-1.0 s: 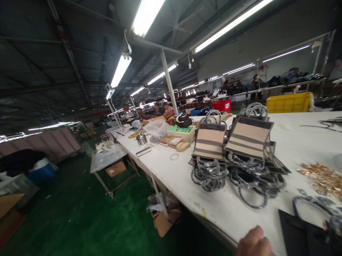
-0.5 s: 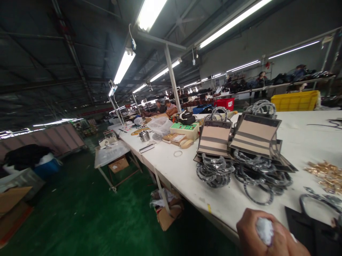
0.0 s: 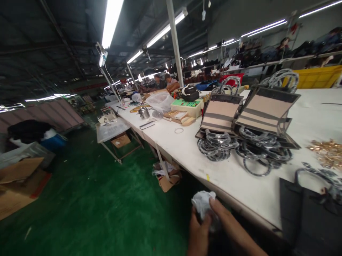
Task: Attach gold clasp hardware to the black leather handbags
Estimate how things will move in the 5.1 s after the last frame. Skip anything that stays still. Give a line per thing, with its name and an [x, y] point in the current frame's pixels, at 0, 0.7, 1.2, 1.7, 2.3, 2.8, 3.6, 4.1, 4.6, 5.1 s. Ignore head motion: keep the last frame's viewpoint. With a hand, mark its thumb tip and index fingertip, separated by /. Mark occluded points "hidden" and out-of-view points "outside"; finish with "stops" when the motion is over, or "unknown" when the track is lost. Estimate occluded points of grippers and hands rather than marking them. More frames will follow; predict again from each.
crumpled white tissue: [203, 203] [175, 174] [165, 163] hidden hidden hidden hidden hidden hidden hidden
black leather handbag panel with handles and beige lining: [313, 220] [313, 220] [313, 220] [336, 227] [333, 231] [335, 232] [331, 241] [320, 234] [313, 238] [311, 239]
small gold clasp fitting: hidden hidden hidden hidden hidden hidden outside outside [334, 195] [325, 193]

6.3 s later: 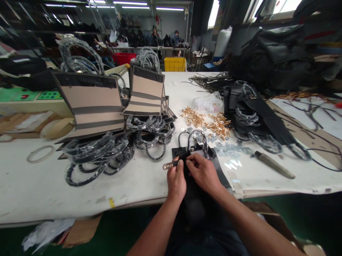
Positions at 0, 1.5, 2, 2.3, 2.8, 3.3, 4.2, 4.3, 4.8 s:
black leather handbag panel with handles and beige lining: [194, 193] [201, 179] [202, 183] [187, 180] [191, 188] [197, 193] [199, 191] [198, 193] [202, 198]
small gold clasp fitting: hidden [202, 132] [209, 142] [203, 166] [204, 165] [206, 164] [213, 159] [213, 161] [221, 160]
left hand: [182, 160]/[185, 155] [188, 148]/[185, 150] [197, 150]/[202, 140] [202, 155]/[204, 153] [206, 156]/[206, 157] [229, 152]/[220, 149] [204, 164]/[198, 154] [204, 165]/[200, 157] [213, 166]/[213, 161]
right hand: [188, 161]/[186, 161] [202, 134]/[201, 133] [212, 139]/[208, 141] [203, 168]/[202, 169] [201, 172]/[195, 173] [210, 166]/[207, 167] [218, 163]/[213, 157] [218, 165]/[214, 160] [227, 165]/[221, 159]

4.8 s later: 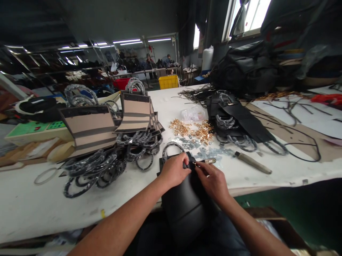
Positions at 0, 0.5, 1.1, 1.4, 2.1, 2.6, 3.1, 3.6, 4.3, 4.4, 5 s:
black leather handbag panel with handles and beige lining: [184, 203] [188, 201] [191, 201] [190, 197] [191, 181] [187, 175] [182, 172] stops
left hand: [187, 171]/[186, 166] [190, 166]/[187, 167] [188, 167]/[192, 170] [188, 165]/[191, 170] [172, 170]/[173, 161] [170, 170]/[170, 162] [171, 137]/[171, 134] [173, 137]/[173, 137] [171, 136]/[173, 138] [172, 137]/[174, 138] [173, 139]/[175, 139]
right hand: [198, 168]/[195, 164] [198, 169]/[194, 165] [200, 168]/[195, 168] [200, 165]/[200, 150] [196, 153]/[194, 149] [181, 134]/[181, 135] [174, 135]/[174, 139] [175, 138]/[174, 141] [175, 138]/[174, 141] stops

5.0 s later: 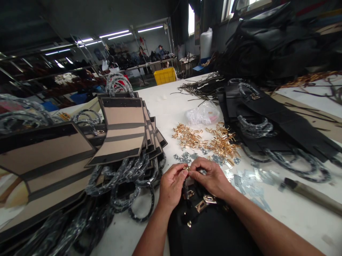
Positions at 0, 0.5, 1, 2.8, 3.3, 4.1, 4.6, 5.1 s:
black leather handbag panel with handles and beige lining: [206, 226] [206, 226] [206, 226] outside outside outside outside outside
right hand: [190, 172]/[193, 177] [192, 168]/[192, 172] [194, 168]/[190, 166] outside/[254, 248] outside outside outside outside

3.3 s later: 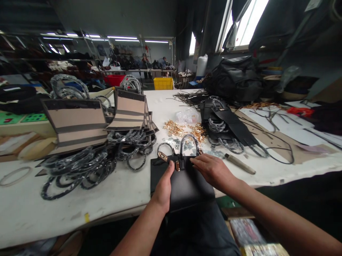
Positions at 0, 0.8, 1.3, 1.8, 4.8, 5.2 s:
black leather handbag panel with handles and beige lining: [188, 182] [191, 185] [191, 187] [191, 189] [132, 125] [132, 113]
left hand: [173, 162]/[184, 161] [175, 165]/[184, 164] [174, 166]/[184, 165] [173, 169]/[183, 168] unknown
right hand: [196, 167]/[189, 162] [197, 170]/[194, 169] [200, 170]/[195, 170] [198, 172]/[197, 173] [132, 90]/[135, 89] [143, 129]/[146, 121]

